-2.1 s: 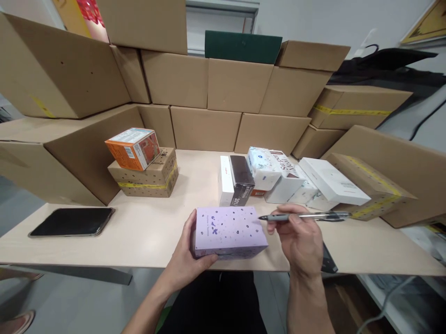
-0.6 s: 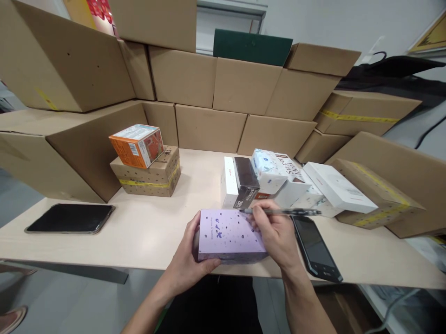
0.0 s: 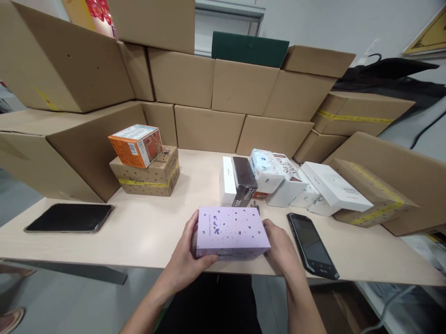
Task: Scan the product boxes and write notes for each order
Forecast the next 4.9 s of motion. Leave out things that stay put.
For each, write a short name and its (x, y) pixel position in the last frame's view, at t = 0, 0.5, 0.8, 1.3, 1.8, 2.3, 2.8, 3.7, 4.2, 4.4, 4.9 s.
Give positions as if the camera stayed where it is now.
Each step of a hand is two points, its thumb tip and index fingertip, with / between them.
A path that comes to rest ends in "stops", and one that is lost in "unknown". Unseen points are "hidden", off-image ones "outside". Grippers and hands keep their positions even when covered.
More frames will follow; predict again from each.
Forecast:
purple dotted box: (231, 232) (230, 228) (230, 229) (230, 230) (213, 234) (210, 227) (209, 225) (209, 224) (211, 223) (226, 235) (227, 234)
black and grey pen: (259, 211) (258, 221) stops
black handheld scanner: (311, 244) (306, 237) (307, 241) (303, 256) (256, 276) (245, 269) (246, 264) (243, 258) (248, 258) (281, 258) (303, 250)
left hand: (215, 253)/(197, 211) (215, 248)/(196, 209) (215, 248)/(196, 209) (216, 247)/(197, 209) (207, 250)/(191, 219) (222, 260)/(220, 230) (221, 260)/(221, 231) (223, 260)/(221, 231) (222, 260)/(221, 231) (215, 253)/(208, 222) (205, 252)/(204, 211)
right hand: (260, 231)/(259, 231) (290, 235)/(312, 229) (296, 248)/(320, 240) (290, 260)/(317, 244) (239, 266)/(272, 246) (233, 264)/(263, 244) (232, 264)/(265, 244) (232, 263)/(266, 244) (235, 263)/(269, 244) (260, 264)/(303, 248) (294, 255)/(316, 245)

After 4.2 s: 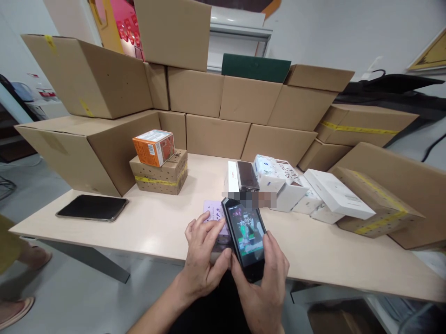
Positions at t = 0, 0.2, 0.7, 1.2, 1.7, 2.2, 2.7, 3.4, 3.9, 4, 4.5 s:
purple dotted box: (215, 214) (229, 225) (229, 226) (197, 196) (221, 180) stops
black handheld scanner: (245, 237) (274, 240) (301, 249) (296, 236) (298, 236) (296, 237) (294, 238) (294, 231) stops
small orange and green box: (154, 148) (154, 148) (154, 148) (154, 148) (154, 148) (160, 144) (206, 223) (227, 230) stops
left hand: (224, 249)/(225, 221) (218, 243)/(213, 213) (209, 242)/(210, 206) (199, 210)/(182, 188) (221, 190)/(214, 174) (165, 151)/(145, 133) (193, 242)/(189, 211) (214, 235)/(214, 220) (216, 232)/(212, 211) stops
right hand: (235, 253)/(266, 235) (258, 255)/(298, 240) (293, 255)/(317, 248) (282, 242)/(301, 237) (294, 245)/(306, 238) unknown

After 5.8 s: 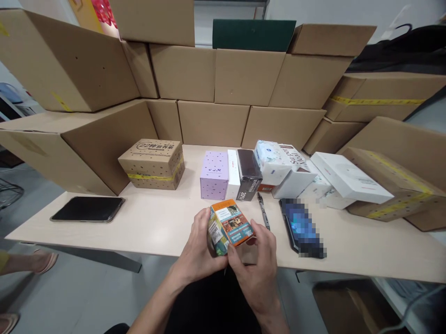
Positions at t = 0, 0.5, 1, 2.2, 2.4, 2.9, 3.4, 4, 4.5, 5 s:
black and grey pen: (263, 212) (263, 212) (263, 210) (296, 232) (289, 235) (277, 213) (251, 206) (249, 205) (248, 206) (289, 209)
left hand: (227, 254)/(208, 208) (225, 253)/(207, 206) (223, 250)/(209, 206) (222, 250)/(211, 205) (222, 250)/(211, 205) (223, 252)/(214, 207) (223, 254)/(222, 216) stops
right hand: (233, 243)/(251, 220) (249, 233)/(254, 219) (262, 220)/(267, 214) (277, 223)/(276, 221) (275, 225)/(271, 220) (255, 205)/(254, 208) (231, 206)/(229, 211) (230, 205)/(227, 211) (230, 205)/(227, 211) (271, 209)/(269, 207)

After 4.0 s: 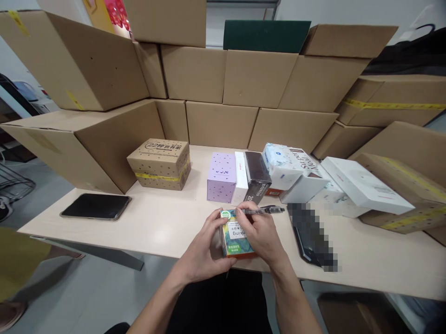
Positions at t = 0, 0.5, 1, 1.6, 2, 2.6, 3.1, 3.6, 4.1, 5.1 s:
black and grey pen: (259, 211) (259, 211) (302, 216) (265, 217) (265, 221) stops
black handheld scanner: (311, 236) (311, 236) (311, 236) (311, 236) (312, 234) (310, 254) (254, 239) (251, 238) (251, 238) (257, 238)
small orange and green box: (236, 234) (237, 233) (241, 233) (239, 228) (241, 224) (242, 225) (231, 228) stops
left hand: (230, 260)/(228, 220) (229, 260)/(228, 220) (230, 258)/(229, 220) (228, 248)/(228, 216) (229, 242)/(230, 215) (230, 246)/(230, 218) (227, 247)/(228, 218) (228, 249)/(230, 217) (229, 250)/(230, 217) (231, 251)/(228, 215)
right hand: (239, 209)/(235, 215) (239, 209)/(236, 215) (282, 215)/(278, 213) (266, 221)/(271, 223) (295, 241)/(326, 233) (293, 265)/(328, 249) (244, 253)/(275, 236) (243, 253)/(272, 236) (242, 253)/(271, 235) (248, 253)/(282, 235)

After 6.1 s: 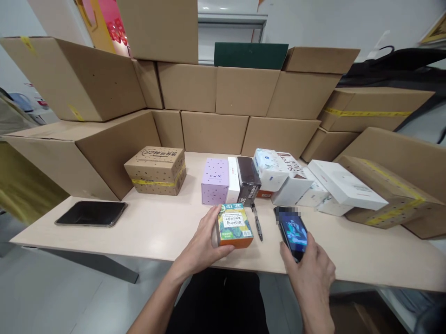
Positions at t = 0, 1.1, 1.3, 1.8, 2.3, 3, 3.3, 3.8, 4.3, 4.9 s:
black and grey pen: (256, 222) (256, 222) (256, 222) (256, 222) (256, 222) hidden hidden hidden hidden (289, 192)
small orange and green box: (234, 225) (224, 164) stops
dotted cardboard box with yellow tape: (156, 170) (156, 170) (161, 170) (144, 193) (180, 224) (232, 225) (231, 222) (231, 219) stops
left hand: (230, 247)/(220, 205) (218, 167)/(205, 145) (180, 158)/(164, 148) (153, 204)/(103, 184) (134, 256)/(145, 231) (199, 260)/(191, 232) (200, 256)/(192, 228) (193, 254)/(185, 228) (228, 250)/(240, 235) (237, 243)/(240, 227)
right hand: (284, 242)/(308, 233) (267, 248)/(271, 239) (265, 251)/(268, 243) (198, 232)/(203, 208) (208, 278)/(219, 231) (260, 261)/(260, 238) (260, 255)/(256, 236) (272, 233)/(269, 225) (263, 225)/(262, 230) (264, 189)/(261, 187)

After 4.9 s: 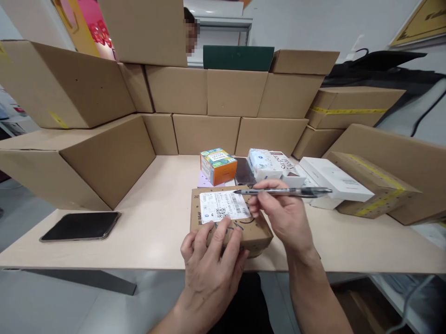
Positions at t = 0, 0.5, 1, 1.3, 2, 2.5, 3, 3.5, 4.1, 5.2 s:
black and grey pen: (284, 192) (259, 189) (259, 189) (262, 189) hidden hidden hidden hidden hidden hidden
black handheld scanner: (297, 233) (297, 233) (297, 233) (297, 233) (297, 233) (297, 233) (289, 228) (304, 241) (255, 253) (248, 254)
dotted cardboard box with yellow tape: (229, 219) (227, 218) (227, 218) (227, 219) (226, 219) (227, 219) (227, 219) (226, 219) (212, 218) (210, 217)
left hand: (237, 247)/(239, 229) (236, 241)/(240, 229) (236, 241)/(240, 229) (236, 241)/(240, 229) (234, 243)/(235, 231) (234, 241)/(236, 230) (235, 242)/(237, 229) (234, 245)/(236, 230) (225, 250)/(226, 222) (224, 247)/(226, 221)
right hand: (261, 190)/(257, 188) (238, 192)/(234, 199) (237, 192)/(234, 200) (242, 189)/(238, 196) (261, 235)/(259, 229) (264, 223)/(268, 219) (282, 237)/(304, 226) (292, 250)/(322, 232) (247, 258)/(285, 227) (243, 258)/(276, 227)

